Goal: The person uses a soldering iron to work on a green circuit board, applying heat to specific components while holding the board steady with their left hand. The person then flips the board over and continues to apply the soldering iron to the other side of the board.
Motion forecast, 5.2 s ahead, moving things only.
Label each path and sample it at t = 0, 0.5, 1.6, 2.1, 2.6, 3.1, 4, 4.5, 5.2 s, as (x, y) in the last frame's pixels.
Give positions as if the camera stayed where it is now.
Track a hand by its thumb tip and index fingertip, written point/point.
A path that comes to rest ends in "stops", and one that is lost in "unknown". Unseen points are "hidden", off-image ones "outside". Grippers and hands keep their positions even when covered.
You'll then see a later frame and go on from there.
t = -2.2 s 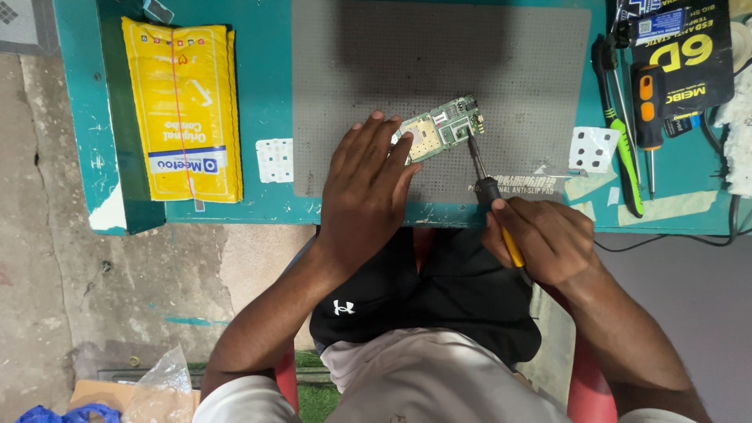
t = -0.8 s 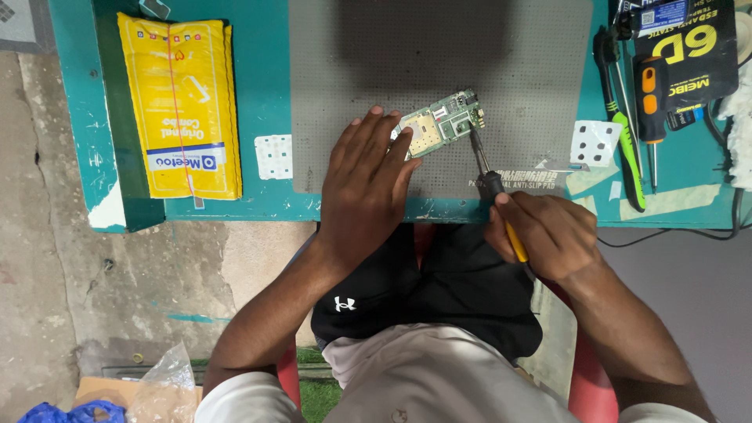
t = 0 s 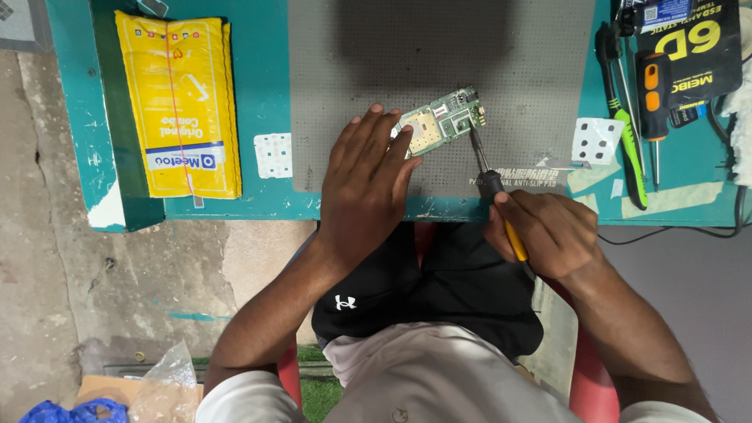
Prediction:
yellow and black soldering iron: (499, 199) (498, 198) (507, 193) (501, 196) (503, 195) (505, 199) (492, 213) stops
green circuit board: (431, 125) (430, 124) (430, 125) (430, 125) (431, 126) (429, 131) (445, 130) (451, 141) (452, 143)
right hand: (497, 202)/(503, 195) (496, 202)/(502, 195) (501, 191)/(508, 185) (492, 196)/(502, 191) (495, 195)/(503, 189) (498, 199)/(506, 190) (491, 215)/(503, 211) (495, 213)/(506, 211) (490, 213)/(500, 212)

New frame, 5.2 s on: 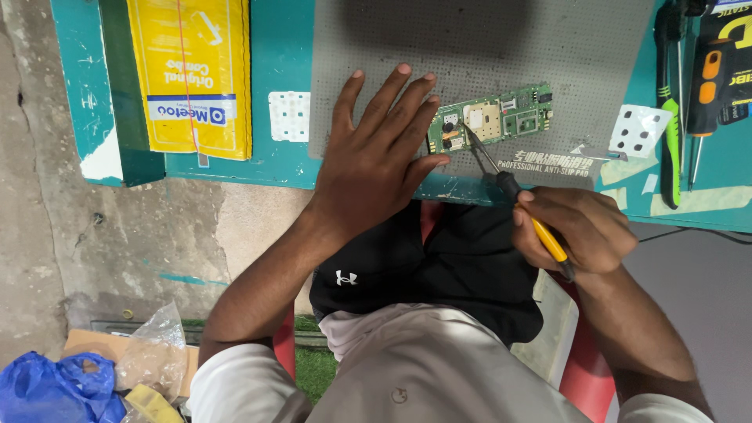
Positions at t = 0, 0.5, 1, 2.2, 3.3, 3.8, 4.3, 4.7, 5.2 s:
yellow and black soldering iron: (521, 201) (517, 201) (518, 202) (512, 203) (513, 201) (514, 201) (514, 200) (514, 199) (569, 182)
right hand: (519, 199)/(531, 199) (515, 199)/(526, 200) (516, 200)/(529, 202) (514, 199)/(522, 202) (512, 199)/(523, 203) (511, 199)/(524, 203) (512, 197)/(524, 203) (514, 197)/(524, 200) (567, 172)/(579, 169)

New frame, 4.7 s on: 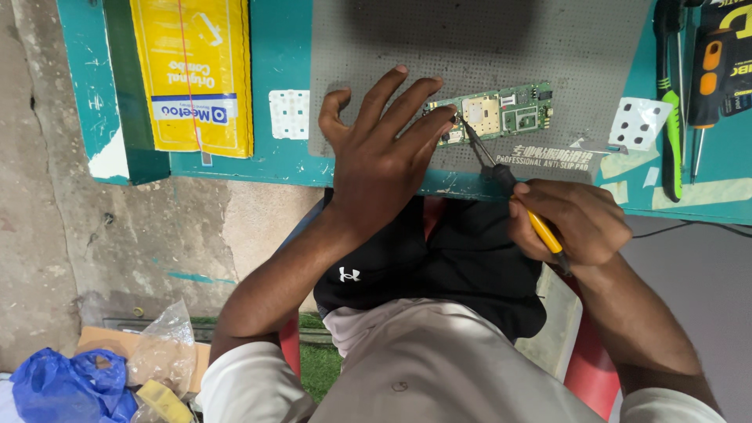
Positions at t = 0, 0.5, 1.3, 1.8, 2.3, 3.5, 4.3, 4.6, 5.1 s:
yellow and black soldering iron: (517, 194) (572, 176) (645, 30) (643, 27) (646, 27) (647, 26) (670, 84) (640, 174) (556, 192)
right hand: (517, 191)/(527, 194) (570, 166)/(582, 162) (636, 58)/(654, 16) (635, 53)/(653, 11) (638, 51)/(654, 11) (641, 51)/(657, 9) (656, 109)/(691, 71) (640, 187)/(658, 161) (553, 193)/(571, 182)

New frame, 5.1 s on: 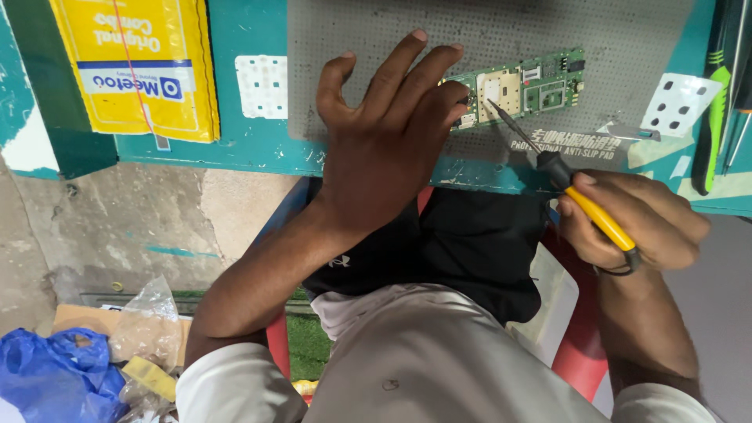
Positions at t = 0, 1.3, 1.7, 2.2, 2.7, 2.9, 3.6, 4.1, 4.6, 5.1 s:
right hand: (563, 188)/(584, 177) (549, 183)/(568, 171) (548, 184)/(569, 172) (551, 187)/(571, 172) stops

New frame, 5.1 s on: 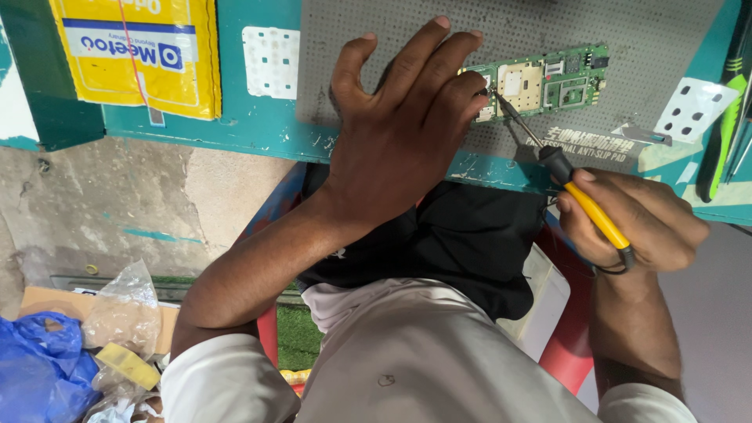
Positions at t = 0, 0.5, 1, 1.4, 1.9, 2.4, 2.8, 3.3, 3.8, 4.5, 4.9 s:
yellow and black soldering iron: (569, 183) (566, 183) (565, 183) (566, 182) (567, 183) (579, 186) (578, 186) (578, 185) (563, 183) (570, 193) (618, 124)
green circuit board: (530, 86) (530, 86) (528, 85) (530, 85) (530, 85) (531, 85) (531, 88) (534, 89) (532, 88) (527, 106) (543, 50)
left hand: (468, 110)/(463, 86) (470, 106)/(466, 84) (470, 106)/(466, 84) (466, 106)/(464, 84) (466, 106)/(464, 84) (466, 104)/(462, 86) (469, 104)/(461, 88) (473, 104)/(468, 89) (472, 105)/(467, 92) (462, 117)/(468, 96) (497, 116)/(479, 21)
right hand: (562, 186)/(586, 170) (561, 187)/(584, 171) (559, 186)/(582, 172) (561, 184)/(584, 172) (561, 185)/(582, 171) (574, 186)/(596, 174) (575, 185)/(597, 174) (574, 182)/(596, 171) (561, 184)/(584, 169) (568, 196)/(587, 177) (612, 141)/(639, 104)

